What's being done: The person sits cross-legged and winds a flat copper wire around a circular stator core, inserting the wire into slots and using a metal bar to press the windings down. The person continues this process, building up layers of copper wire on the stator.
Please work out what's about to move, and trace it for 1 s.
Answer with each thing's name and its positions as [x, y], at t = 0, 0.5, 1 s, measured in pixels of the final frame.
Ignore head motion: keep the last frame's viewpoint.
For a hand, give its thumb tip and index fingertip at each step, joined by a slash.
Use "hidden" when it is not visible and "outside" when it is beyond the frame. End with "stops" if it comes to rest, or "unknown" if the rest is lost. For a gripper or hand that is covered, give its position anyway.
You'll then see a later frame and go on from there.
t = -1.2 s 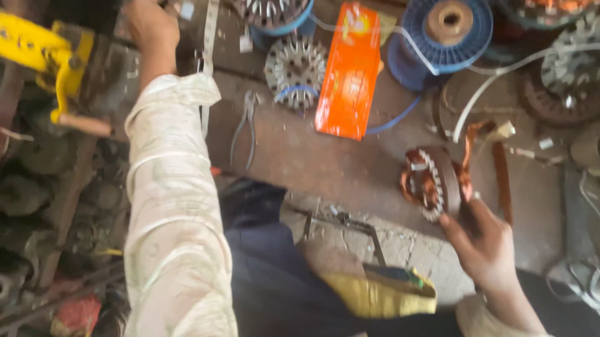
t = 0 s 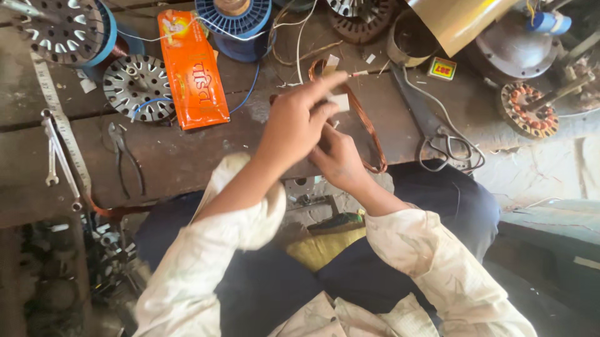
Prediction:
large metal scissors: [427, 122] [426, 116] [446, 167]
small white insulation paper piece: [338, 103] [330, 94] [336, 94]
left hand: [338, 104]/[346, 72] [325, 98]/[325, 79] [330, 94]/[330, 79]
right hand: [305, 147]/[307, 135] [433, 143]/[449, 122] [443, 209]/[446, 183]

